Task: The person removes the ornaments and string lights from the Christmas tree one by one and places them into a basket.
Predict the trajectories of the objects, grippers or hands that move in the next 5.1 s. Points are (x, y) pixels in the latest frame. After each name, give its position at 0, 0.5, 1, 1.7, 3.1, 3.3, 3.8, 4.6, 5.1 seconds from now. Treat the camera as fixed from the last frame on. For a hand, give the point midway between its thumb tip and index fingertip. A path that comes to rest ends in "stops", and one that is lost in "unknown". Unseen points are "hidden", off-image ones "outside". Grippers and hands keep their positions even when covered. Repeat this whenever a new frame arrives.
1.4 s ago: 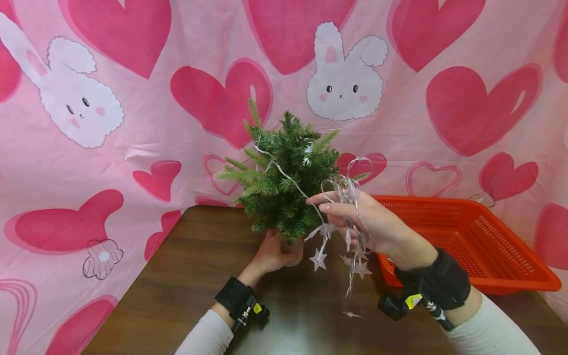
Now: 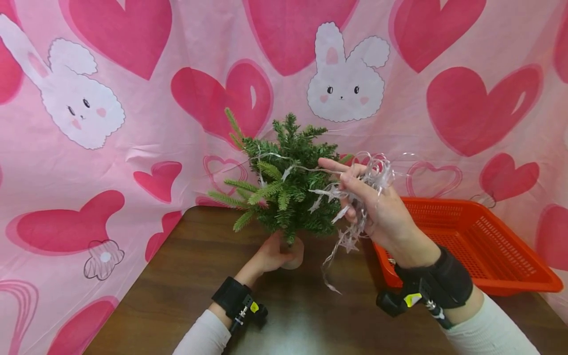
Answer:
star string lights: (360, 194) (359, 197) (357, 206) (346, 218) (360, 196) (364, 194) (373, 191) (358, 196) (360, 189)
left hand: (293, 244) (295, 248) (294, 251) (296, 251) (295, 253) (296, 254) (298, 246) (302, 253) (299, 253)
right hand: (346, 182) (344, 182) (327, 193) (321, 223) (348, 183) (350, 180) (360, 176) (327, 201) (333, 196)

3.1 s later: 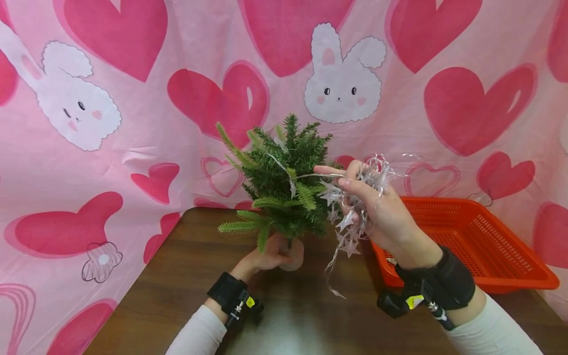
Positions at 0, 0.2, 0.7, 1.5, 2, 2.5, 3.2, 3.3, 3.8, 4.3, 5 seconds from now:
star string lights: (359, 197) (363, 195) (371, 192) (356, 197) (358, 190) (363, 175) (360, 155) (359, 155) (370, 150) (367, 152) (386, 126)
right hand: (346, 184) (348, 181) (358, 177) (325, 202) (331, 197) (331, 174) (333, 160) (330, 162) (340, 155) (329, 153) (348, 120)

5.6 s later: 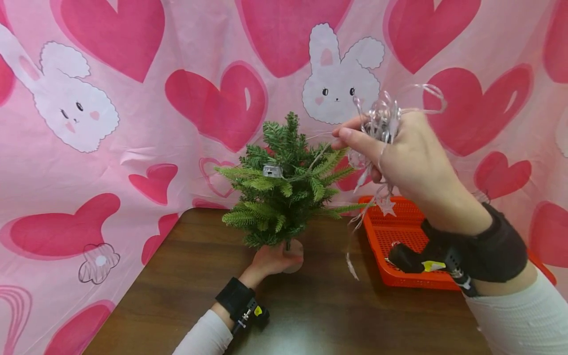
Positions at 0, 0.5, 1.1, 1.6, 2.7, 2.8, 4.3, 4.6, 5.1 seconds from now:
star string lights: (380, 136) (367, 138) (324, 164) (300, 184) (294, 185) (297, 179) (349, 157) (381, 150) (417, 161)
right hand: (339, 133) (332, 138) (306, 176) (308, 200) (316, 190) (315, 184) (334, 153) (363, 151) (399, 161)

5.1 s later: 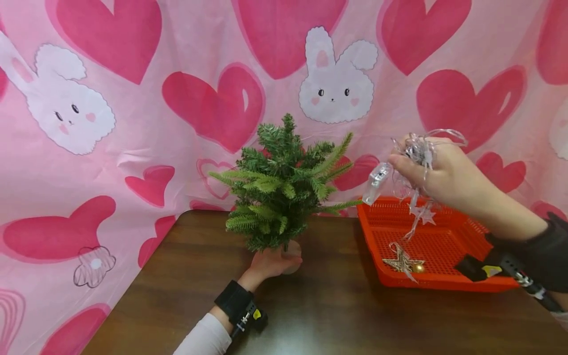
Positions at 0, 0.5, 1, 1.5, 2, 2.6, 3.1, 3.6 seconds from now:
star string lights: (415, 166) (429, 172) (433, 175) (423, 187) (417, 204) (408, 228) (403, 240) (401, 244)
right hand: (397, 166) (415, 171) (424, 173) (416, 184) (407, 200) (403, 230) (404, 244) (404, 251)

